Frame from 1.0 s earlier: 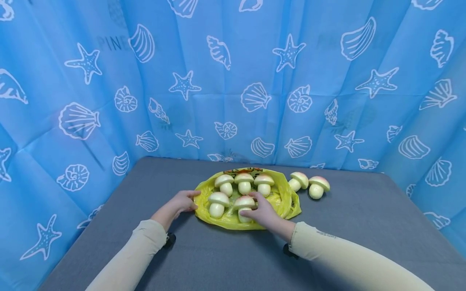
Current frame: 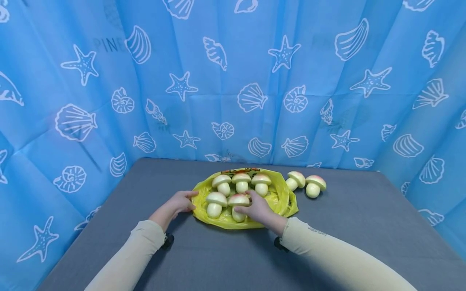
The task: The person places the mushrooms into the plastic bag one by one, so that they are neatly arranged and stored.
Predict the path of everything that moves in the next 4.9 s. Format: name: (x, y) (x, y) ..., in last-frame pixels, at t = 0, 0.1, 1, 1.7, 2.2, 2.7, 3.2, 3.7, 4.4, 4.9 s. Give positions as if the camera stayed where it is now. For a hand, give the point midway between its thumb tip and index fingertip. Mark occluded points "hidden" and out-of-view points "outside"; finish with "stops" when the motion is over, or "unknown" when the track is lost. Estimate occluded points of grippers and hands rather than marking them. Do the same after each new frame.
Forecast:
right hand: (245, 199) (246, 200) (242, 200) (253, 197) (273, 188) (293, 181) (308, 177) (314, 177) (319, 180) (320, 179)

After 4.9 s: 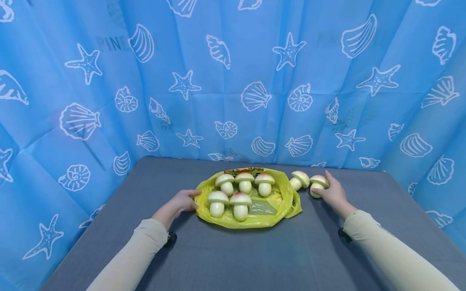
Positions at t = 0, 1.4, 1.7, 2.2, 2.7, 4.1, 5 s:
white mushroom with pink-tinted cap: (318, 185) (324, 184) (323, 186) (317, 186) (310, 189) (284, 197) (267, 203)
right hand: (325, 180) (329, 180) (327, 181) (323, 181) (314, 185) (288, 194) (270, 200)

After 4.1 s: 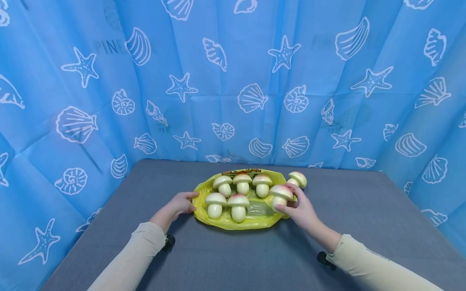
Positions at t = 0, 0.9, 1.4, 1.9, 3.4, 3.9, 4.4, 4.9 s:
white mushroom with pink-tinted cap: (281, 197) (264, 204) (260, 206) stops
right hand: (285, 194) (268, 200) (262, 204) (260, 205) (269, 200) (284, 190) (296, 185) (305, 181)

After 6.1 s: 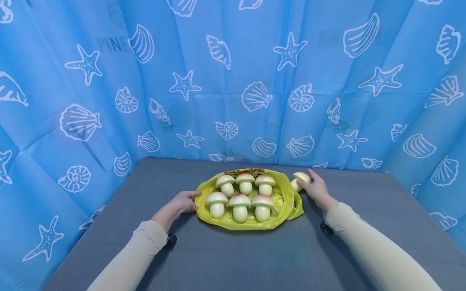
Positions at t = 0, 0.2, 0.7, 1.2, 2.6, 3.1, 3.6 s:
white mushroom with pink-tinted cap: (300, 181) (299, 182) (303, 182) (309, 182) (282, 191) (281, 197) (280, 199)
right hand: (309, 175) (308, 175) (312, 176) (317, 175) (286, 183) (284, 190) (283, 194)

